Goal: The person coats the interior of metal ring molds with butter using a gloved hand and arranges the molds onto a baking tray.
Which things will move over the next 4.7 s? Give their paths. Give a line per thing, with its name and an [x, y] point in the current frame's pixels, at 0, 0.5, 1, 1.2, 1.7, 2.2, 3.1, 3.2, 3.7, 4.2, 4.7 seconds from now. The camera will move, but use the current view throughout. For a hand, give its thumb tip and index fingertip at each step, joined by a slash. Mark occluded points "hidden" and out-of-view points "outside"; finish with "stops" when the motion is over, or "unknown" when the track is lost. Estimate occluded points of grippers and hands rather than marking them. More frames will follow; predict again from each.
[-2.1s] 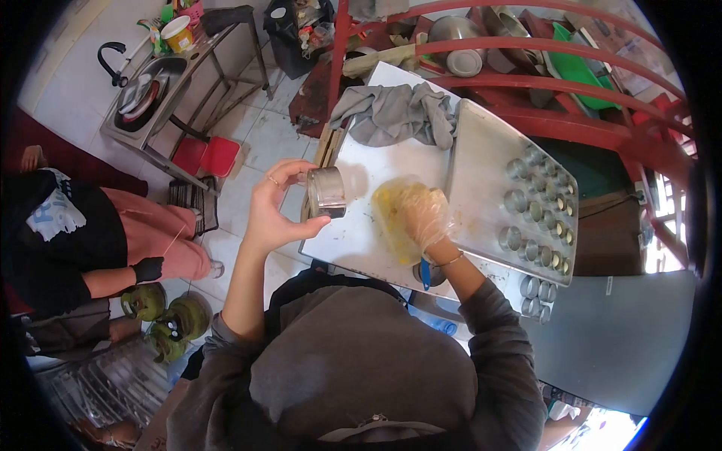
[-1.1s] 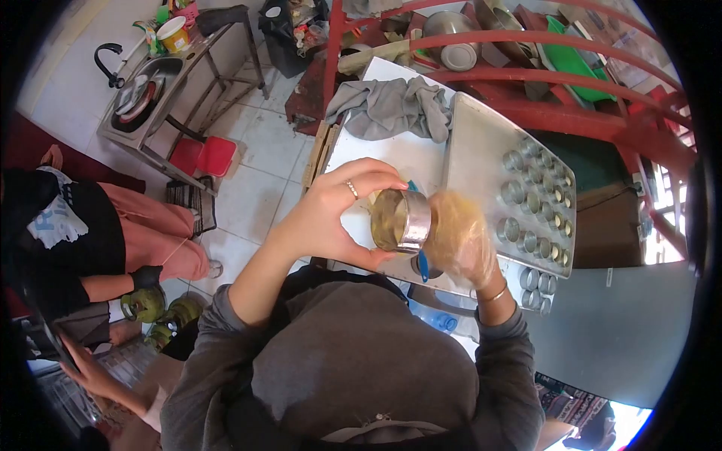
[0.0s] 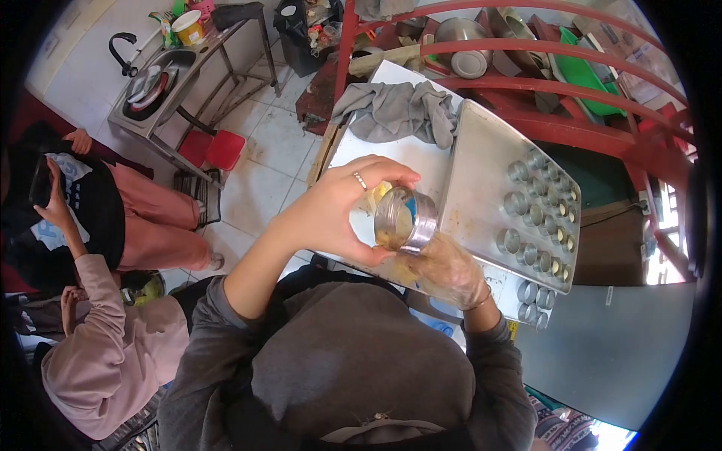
metal ring mold: [406, 221] [406, 229] [412, 240] [415, 246] [364, 151] [388, 173] [385, 195] [384, 203] [373, 202] [392, 229] [398, 221]
left hand: [383, 249]/[414, 183] [387, 258]/[413, 197] [386, 269]/[427, 211] [388, 270]/[433, 213] [352, 177]/[326, 108] [368, 186]/[359, 153] [375, 205]/[386, 166] [373, 207]/[387, 171] [368, 201]/[372, 178] [390, 251]/[394, 199] [388, 247]/[381, 196]
right hand: [405, 263]/[386, 245] [437, 276]/[412, 262] [408, 279]/[385, 253] [409, 262]/[394, 228] [422, 238]/[401, 211] [419, 232]/[391, 206] [417, 237]/[387, 217] [428, 217]/[402, 187] [426, 211]/[402, 184] [413, 255]/[405, 241] [420, 220]/[416, 210]

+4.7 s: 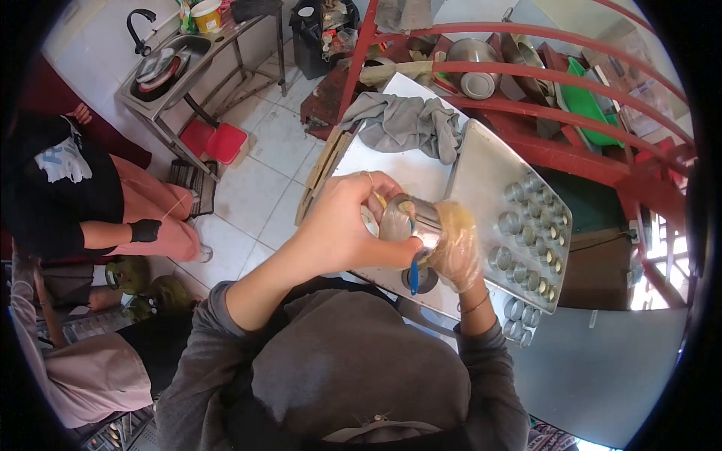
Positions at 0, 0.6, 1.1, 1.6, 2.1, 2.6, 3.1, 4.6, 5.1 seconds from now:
metal ring mold: [411, 225] [404, 222] [402, 234] [404, 234] [479, 261] [547, 185] [518, 170] stops
metal ring mold: [420, 278] [420, 278] [420, 278] [420, 278] [420, 278] [420, 278] [420, 278] [423, 280] [443, 254]
left hand: [400, 249]/[397, 201] [406, 247]/[405, 196] [404, 262]/[402, 203] [392, 251]/[400, 207] [458, 280]/[479, 231] [541, 196]/[554, 176] [511, 177]/[526, 168] [421, 291]/[445, 269] [449, 273]/[447, 233]
right hand: [426, 228]/[424, 218] [448, 241]/[415, 241] [414, 260]/[416, 245] [426, 252]/[426, 238] [473, 271]/[472, 261] [543, 302]/[547, 276] [525, 340]/[532, 318] [522, 314]/[522, 289] [521, 311]/[521, 291]

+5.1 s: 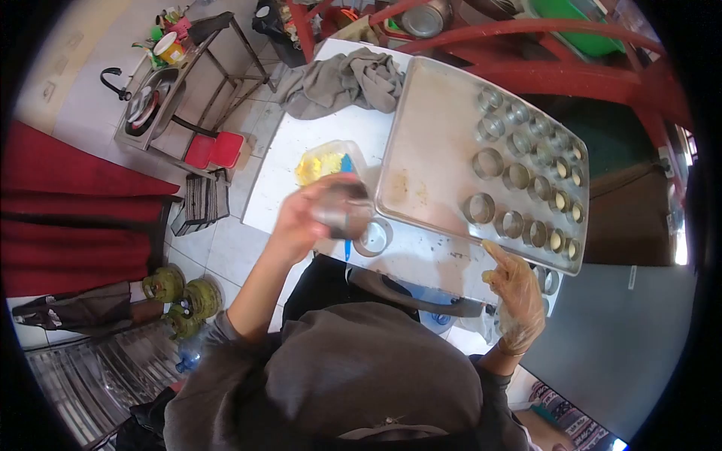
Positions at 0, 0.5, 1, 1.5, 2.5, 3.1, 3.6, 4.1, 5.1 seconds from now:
metal ring mold: [343, 209] [209, 183] [209, 168] [231, 167] [229, 150] [233, 143] [251, 149] [234, 181] [217, 169]
left hand: [317, 227]/[333, 183] [180, 197]/[206, 169] [179, 174]/[207, 153] [205, 190]/[213, 135] [200, 169]/[203, 112] [198, 169]/[224, 106] [222, 174]/[233, 117] [202, 194]/[211, 146] [189, 191]/[196, 129]
right hand: [490, 277]/[490, 248] [331, 175]/[327, 170] [335, 171]/[339, 170] [266, 176]/[257, 162] [220, 203]/[214, 166] [218, 189]/[218, 165] [232, 190]/[224, 173] [262, 191]/[248, 171] [228, 184]/[227, 172]

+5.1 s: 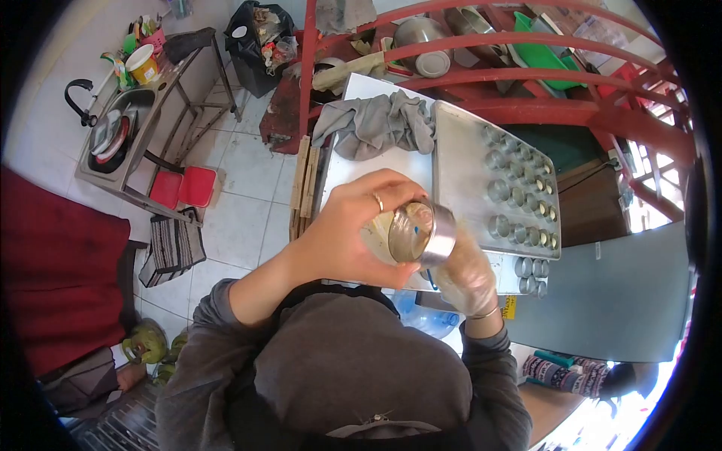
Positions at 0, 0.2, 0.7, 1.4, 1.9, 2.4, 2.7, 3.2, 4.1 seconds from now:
metal ring mold: [422, 233] [411, 225] [407, 243] [406, 245] [405, 235] [413, 250] [415, 240] [409, 231] [485, 212]
left hand: [408, 263]/[426, 194] [405, 249]/[410, 188] [406, 273]/[409, 213] [404, 277]/[409, 212] [405, 270]/[396, 211] [413, 280]/[413, 218] [418, 266]/[405, 214] [417, 256]/[389, 219] [479, 227]/[491, 201]
right hand: [424, 247]/[407, 234] [415, 281]/[408, 278] [409, 279]/[395, 242] [412, 261]/[416, 219] [389, 285]/[392, 253] [436, 263]/[419, 236] [404, 251]/[404, 210] [396, 250]/[393, 223] [524, 317]/[518, 295]

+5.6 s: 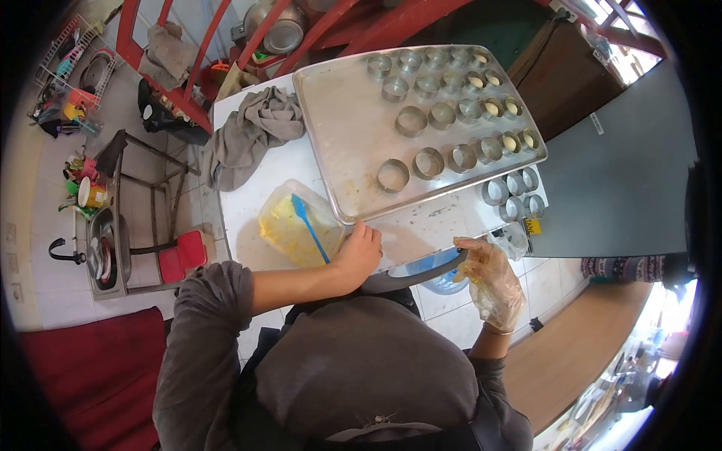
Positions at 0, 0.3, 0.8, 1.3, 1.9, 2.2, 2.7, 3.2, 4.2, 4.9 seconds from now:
metal ring mold: [367, 255] [375, 258] [205, 261] [210, 280] [190, 271] [167, 302] [154, 307] [166, 299] [180, 296] [196, 299]
left hand: [362, 254]/[368, 243] [369, 278]/[388, 238] [218, 281]/[199, 244] [221, 295]/[208, 261] [227, 286]/[198, 238] [222, 307]/[196, 258] [209, 310]/[188, 266] [221, 306]/[203, 251] [229, 304]/[221, 252] [247, 304]/[242, 253]
right hand: [470, 266]/[459, 245] [475, 270]/[465, 245] [301, 234]/[294, 226] [276, 230]/[275, 226] [241, 257]/[230, 249] [248, 273]/[229, 266] [255, 302]/[250, 299] [264, 320]/[246, 309] [244, 316]/[248, 306] [275, 296]/[278, 282]

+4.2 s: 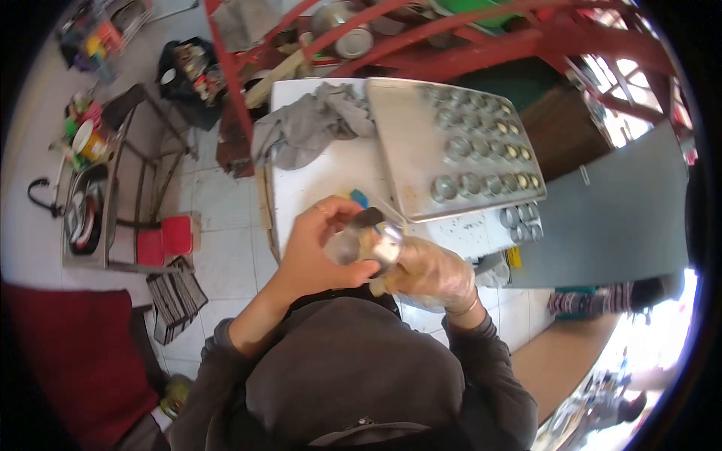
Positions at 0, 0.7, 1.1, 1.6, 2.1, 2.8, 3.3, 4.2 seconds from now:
metal ring mold: [372, 240] [393, 242] [393, 267] [337, 220] [264, 221] [342, 238] [351, 254] [354, 239]
left hand: [371, 267]/[364, 212] [394, 266]/[388, 216] [402, 288]/[391, 235] [345, 236]/[323, 196] [268, 239]/[257, 203] [353, 274]/[327, 198] [351, 298]/[351, 210] [370, 274]/[339, 206]
right hand: [381, 282]/[383, 272] [384, 270]/[387, 257] [395, 306]/[375, 263] [398, 268]/[390, 247] [345, 217]/[340, 209] [362, 251]/[345, 226] [372, 258]/[360, 231] [356, 255]/[352, 214]

